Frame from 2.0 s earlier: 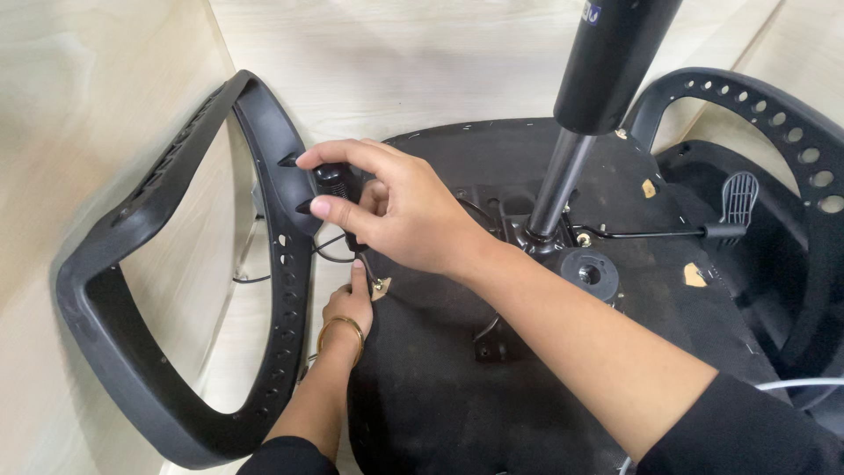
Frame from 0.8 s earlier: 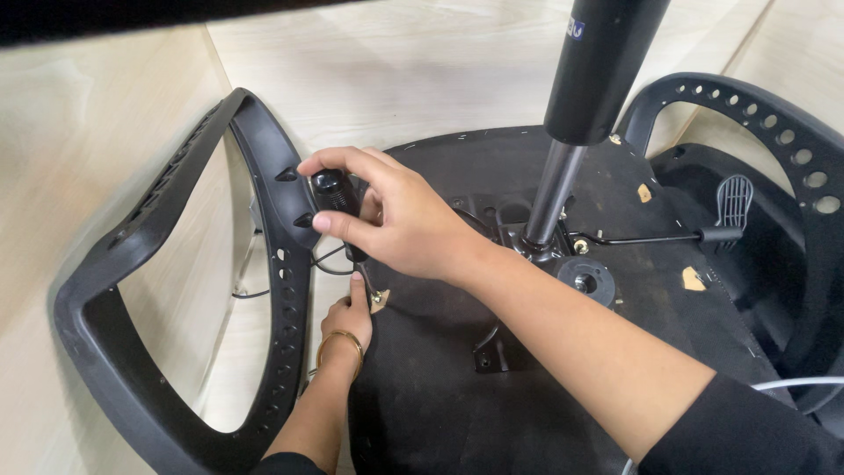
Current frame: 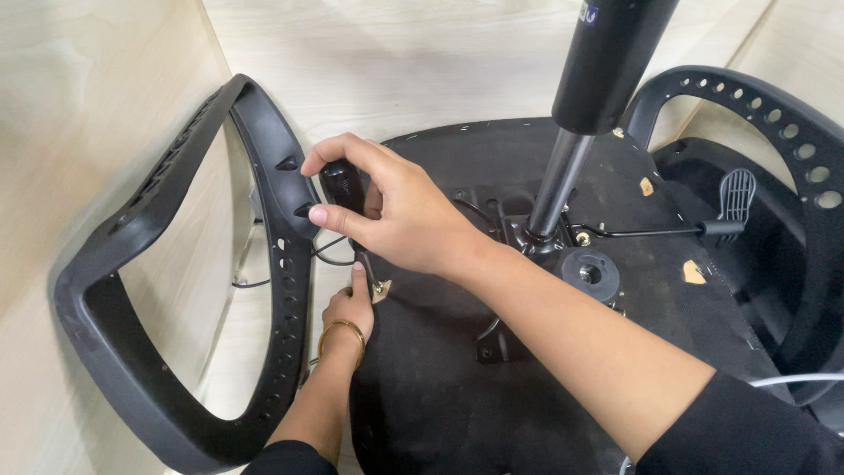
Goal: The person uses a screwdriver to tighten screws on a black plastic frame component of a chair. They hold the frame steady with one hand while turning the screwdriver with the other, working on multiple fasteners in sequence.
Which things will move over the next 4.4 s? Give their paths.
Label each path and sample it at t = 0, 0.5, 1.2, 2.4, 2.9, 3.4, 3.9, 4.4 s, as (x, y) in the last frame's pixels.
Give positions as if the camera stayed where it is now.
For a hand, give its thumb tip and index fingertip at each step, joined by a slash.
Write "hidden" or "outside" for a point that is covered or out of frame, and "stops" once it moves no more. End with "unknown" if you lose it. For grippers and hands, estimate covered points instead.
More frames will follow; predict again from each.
right hand: (320, 219)/(314, 174) (347, 190)/(316, 130) (336, 179)/(310, 126) (326, 190)/(302, 151) (317, 207)/(303, 176) (307, 209)/(302, 166) (322, 189)/(303, 140) (334, 189)/(310, 147)

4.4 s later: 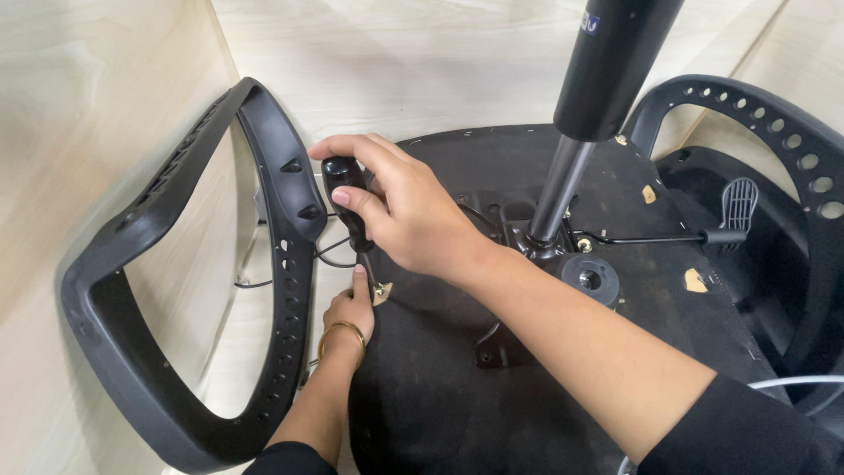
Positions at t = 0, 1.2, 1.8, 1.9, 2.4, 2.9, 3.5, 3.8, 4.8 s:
black-handled screwdriver: (355, 224) (355, 223) (355, 225) (353, 222) (356, 222) (354, 221) (347, 217) (364, 212) (376, 205)
right hand: (337, 192)/(313, 150) (335, 194)/(309, 150) (327, 203)/(313, 158) (334, 195)/(308, 147) (331, 199)/(307, 160) (323, 205)/(314, 154) (315, 227)/(295, 168) (350, 212)/(334, 149) (370, 192)/(359, 137)

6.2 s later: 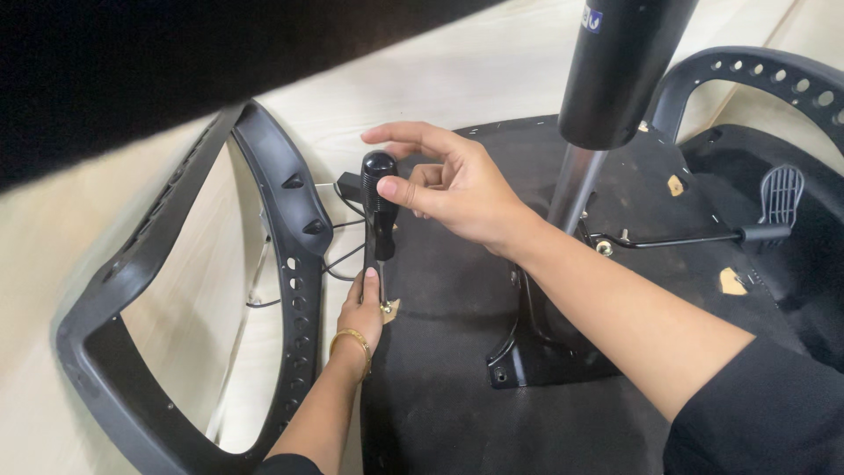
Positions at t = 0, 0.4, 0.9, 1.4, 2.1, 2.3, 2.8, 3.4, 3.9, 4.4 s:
right hand: (384, 190)/(372, 143) (383, 192)/(372, 149) (382, 206)/(370, 144) (381, 212)/(368, 145) (379, 204)/(359, 153) (382, 195)/(357, 146) (381, 202)/(358, 149) (384, 196)/(359, 149) (385, 196)/(363, 137) (356, 203)/(341, 141)

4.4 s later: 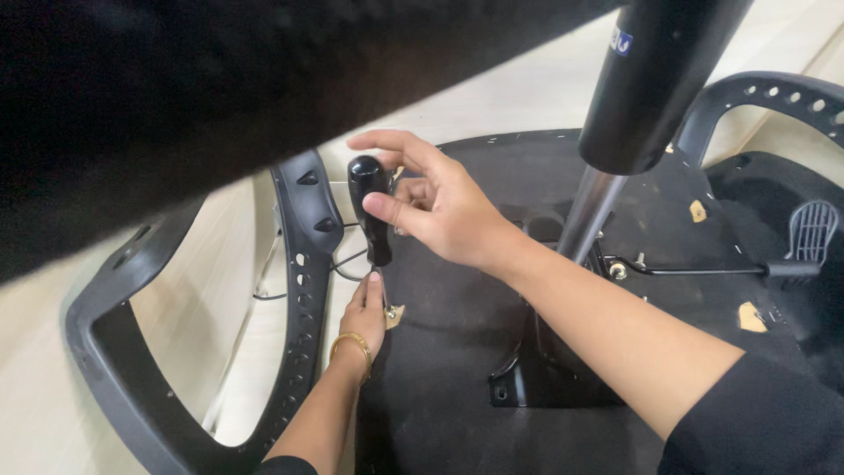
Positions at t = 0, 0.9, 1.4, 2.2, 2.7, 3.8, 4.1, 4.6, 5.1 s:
black-handled screwdriver: (374, 228) (375, 232) (373, 235) (370, 232) (368, 231) (368, 244) (375, 249) (372, 259) (355, 259)
left hand: (374, 275)/(369, 277) (372, 272)/(368, 274) (370, 273)/(367, 275) (370, 274)/(366, 276) (370, 273)/(367, 274) (373, 275)/(371, 280) (382, 277)/(373, 287) (381, 288)/(381, 318) (383, 291)/(386, 318)
right hand: (363, 208)/(351, 144) (360, 229)/(345, 161) (360, 220)/(338, 173) (360, 222)/(344, 164) (366, 206)/(338, 156) (366, 223)/(331, 172) (352, 237)/(339, 184) (338, 266)/(332, 193) (319, 273)/(308, 199)

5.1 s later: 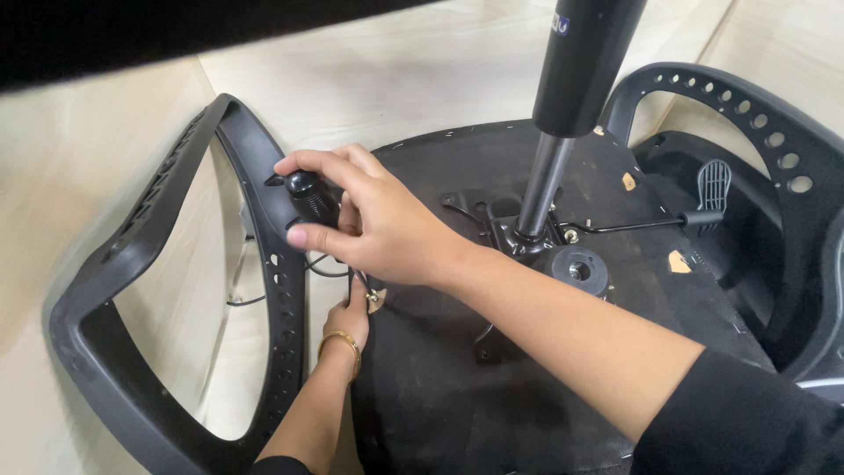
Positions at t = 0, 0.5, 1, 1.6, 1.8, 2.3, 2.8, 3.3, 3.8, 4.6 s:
black-handled screwdriver: (328, 226) (331, 223) (339, 225) (335, 227) (337, 225) (329, 228) (322, 233) (325, 235) (340, 223) (342, 215)
left hand: (357, 274)/(361, 302) (353, 275)/(374, 307) (319, 261)/(335, 264) (335, 263)/(342, 264) (333, 269)/(345, 286) (337, 271)/(348, 296) stops
right hand: (294, 241)/(278, 170) (312, 239)/(287, 168) (330, 219)/(302, 157) (316, 235)/(291, 174) (320, 210)/(288, 168) (306, 222)/(268, 178) (301, 228)/(251, 193) (292, 233)/(267, 205) (312, 224)/(291, 191) (324, 199)/(299, 154)

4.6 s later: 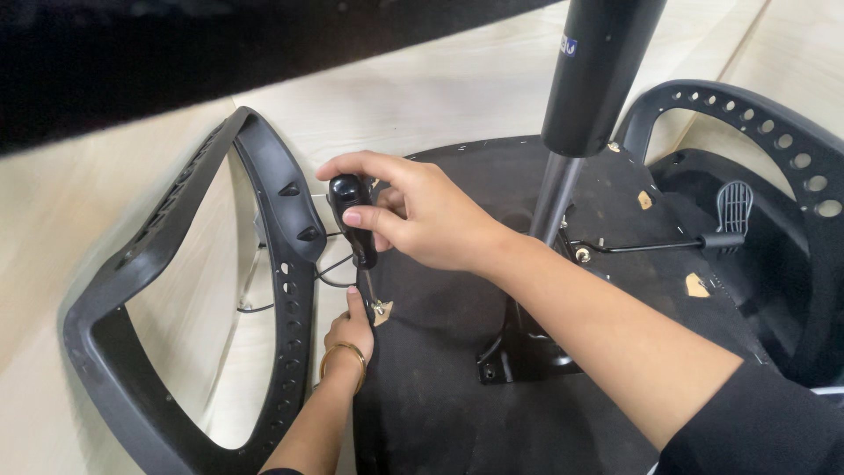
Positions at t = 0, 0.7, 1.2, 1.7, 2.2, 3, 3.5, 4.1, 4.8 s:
right hand: (344, 222)/(320, 178) (336, 255)/(319, 209) (326, 248)/(305, 204) (328, 242)/(314, 190) (345, 228)/(334, 178) (337, 223)/(313, 196) (339, 233)/(314, 195) (337, 228)/(308, 190) (326, 228)/(294, 187)

